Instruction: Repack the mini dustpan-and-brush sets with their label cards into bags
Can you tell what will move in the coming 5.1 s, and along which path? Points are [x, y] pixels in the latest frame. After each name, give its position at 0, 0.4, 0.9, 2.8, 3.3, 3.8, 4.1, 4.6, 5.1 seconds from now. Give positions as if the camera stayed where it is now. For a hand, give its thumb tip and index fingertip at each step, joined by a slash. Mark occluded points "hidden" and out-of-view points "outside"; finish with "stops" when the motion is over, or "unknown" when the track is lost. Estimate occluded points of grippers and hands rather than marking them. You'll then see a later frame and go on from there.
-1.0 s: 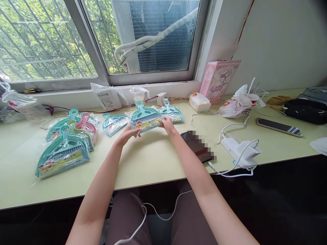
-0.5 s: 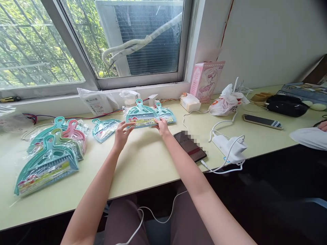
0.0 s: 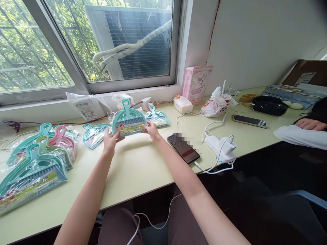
bagged teal dustpan-and-brush set: [129, 121] [122, 118] [129, 120] [153, 119] [154, 120] [153, 119] [153, 116] [153, 118] [153, 119]
white USB cable: [181, 116] [181, 116] [181, 116] [181, 116] [181, 116] [181, 116] [181, 116] [182, 115] [188, 124]
left hand: [121, 131]/[114, 124] [116, 128]/[117, 128] [122, 130]/[122, 129] [142, 124]/[142, 123] [136, 116]/[134, 114] [159, 128]/[158, 120] [151, 124]/[153, 119] [149, 123]/[151, 120] [148, 123]/[150, 120]
right hand: [140, 124]/[141, 121] [136, 123]/[136, 119] [137, 125]/[138, 125] [160, 120]/[161, 120] [161, 122]/[163, 123] [159, 121]/[162, 122] [165, 118]/[170, 111] [182, 123]/[180, 123] [166, 109]/[163, 109]

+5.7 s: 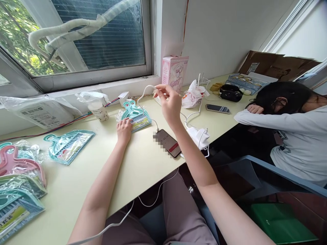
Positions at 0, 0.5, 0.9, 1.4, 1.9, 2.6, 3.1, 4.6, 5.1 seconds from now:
white USB cable: [151, 86] [151, 71] [151, 81] [149, 93] [180, 96] [184, 119] [175, 95] [166, 117] [166, 117]
teal mini dustpan: [69, 145] [69, 145] [69, 145] [69, 145] [69, 145] [69, 145] [69, 145] [70, 145] [82, 134]
teal mini brush: [70, 146] [70, 146] [70, 146] [70, 146] [70, 146] [70, 146] [70, 146] [71, 145] [83, 135]
colorful label card: [74, 150] [74, 150] [74, 150] [74, 150] [74, 150] [74, 150] [74, 150] [78, 147] [87, 142]
clear plastic bag: [70, 146] [70, 146] [70, 146] [70, 146] [70, 146] [70, 146] [70, 146] [71, 145] [83, 136]
left hand: [131, 124]/[133, 120] [155, 124]/[158, 120] [124, 108]/[122, 114] [72, 98]/[86, 102] [101, 111]/[114, 112] [144, 134]/[145, 136] [157, 105]/[159, 106] [74, 159]/[43, 161] [80, 158]/[79, 147]
right hand: [157, 88]/[153, 88] [155, 69]/[152, 74] [174, 88]/[175, 87] [210, 105]/[209, 103] [269, 117]/[257, 112] [229, 134]/[217, 133] [181, 120]/[183, 120] [103, 153]/[98, 154] [108, 148]/[88, 143]

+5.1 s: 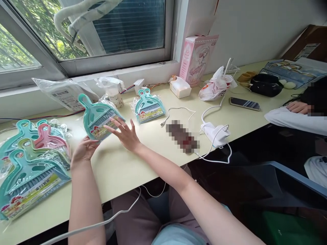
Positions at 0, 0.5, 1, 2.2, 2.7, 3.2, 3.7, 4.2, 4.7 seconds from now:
teal mini dustpan: [100, 118] [108, 120] [94, 118] [109, 122] [107, 125] [116, 113] [108, 124] [83, 127] [106, 127]
teal mini brush: [101, 120] [108, 122] [95, 119] [112, 124] [111, 126] [120, 115] [112, 123] [89, 126] [114, 124]
colorful label card: [104, 127] [113, 128] [103, 124] [116, 129] [116, 131] [123, 122] [119, 129] [125, 138] [122, 151]
clear plastic bag: [101, 120] [108, 122] [95, 120] [108, 125] [81, 121] [78, 125] [75, 130] stops
left hand: [99, 140]/[98, 130] [101, 133]/[99, 123] [90, 127]/[94, 124] [92, 126]/[100, 123] [72, 139]/[72, 131] unknown
right hand: [123, 134]/[105, 128] [114, 138]/[110, 135] [114, 135]/[114, 131] [121, 125]/[122, 124] [121, 126]/[123, 125] [129, 117]/[132, 118] [123, 123]/[126, 123] [132, 131]/[130, 128] [116, 128]/[119, 113]

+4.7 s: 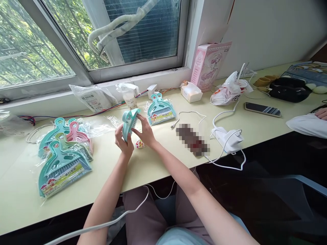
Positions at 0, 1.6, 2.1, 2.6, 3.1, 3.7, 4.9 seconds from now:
teal mini dustpan: [128, 124] [97, 126] [134, 125] [137, 129] [138, 131] [135, 131] [117, 123]
teal mini brush: [131, 122] [149, 115] [138, 121] [136, 129] [137, 131] [135, 130] [118, 123]
left hand: [127, 134]/[121, 126] [88, 134]/[87, 130] [138, 134]/[129, 124] [128, 128]/[127, 121] [130, 128]/[132, 128] [130, 130]/[130, 128] [111, 127]/[110, 126]
right hand: [131, 127]/[135, 114] [147, 114]/[148, 108] [137, 123]/[140, 114] [143, 119]/[143, 113] [140, 123]/[140, 121] [140, 121]/[139, 120] [137, 148]/[132, 137]

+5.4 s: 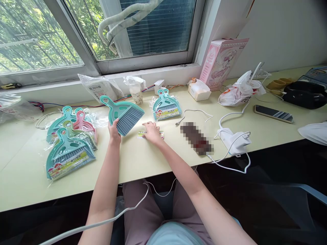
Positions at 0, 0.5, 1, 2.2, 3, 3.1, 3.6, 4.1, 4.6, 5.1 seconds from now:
teal mini dustpan: [124, 116] [126, 115] [134, 115] [138, 116] [138, 126] [138, 127] [137, 128] [138, 122] [138, 119] [139, 114]
teal mini brush: [125, 116] [127, 116] [135, 115] [139, 115] [139, 125] [139, 126] [138, 126] [138, 120] [138, 118] [140, 113]
colorful label card: [151, 135] [139, 138] [140, 120] [143, 123] [143, 130] [143, 130] [143, 132] [141, 126] [141, 124] [143, 119]
clear plastic bag: [104, 121] [104, 121] [104, 121] [107, 118] [109, 121] [109, 120] [116, 114] [122, 107] [125, 104] [130, 99]
left hand: [118, 119]/[116, 116] [121, 118]/[119, 116] [124, 116]/[128, 114] [122, 123]/[123, 126] [122, 127]/[123, 128] [120, 126]/[121, 126] [115, 123]/[116, 121] [124, 119]/[120, 113] [124, 120]/[127, 119] [132, 120]/[126, 116]
right hand: [143, 135]/[142, 127] [135, 131]/[138, 131] [147, 118]/[147, 118] [142, 119]/[146, 117] [142, 126]/[146, 122] [143, 126]/[146, 122] [142, 127]/[145, 123] [142, 124]/[145, 121] [142, 122]/[145, 119] [144, 118]/[147, 116]

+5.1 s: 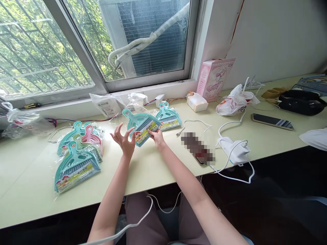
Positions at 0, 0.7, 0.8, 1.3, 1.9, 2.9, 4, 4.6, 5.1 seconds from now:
colorful label card: [146, 131] [148, 130] [148, 130] [148, 133] [147, 133] [146, 131] [139, 135] [142, 134] [143, 131]
clear plastic bag: [135, 116] [137, 113] [137, 113] [139, 120] [141, 120] [142, 124] [137, 130] [139, 128] [140, 124]
left hand: [136, 132]/[131, 129] [135, 132]/[140, 127] [135, 132]/[136, 125] [142, 135]/[130, 123] [140, 132]/[129, 123] [141, 134]/[140, 131] [134, 138]/[133, 135] [135, 138]/[135, 134] [135, 133]/[133, 129]
right hand: [147, 130]/[149, 127] [148, 128]/[152, 126] [148, 129]/[151, 127] [150, 130]/[153, 129] [155, 125]/[154, 128] [147, 128]/[150, 127] [147, 128]/[144, 130] [152, 127]/[152, 122] [154, 125]/[153, 123]

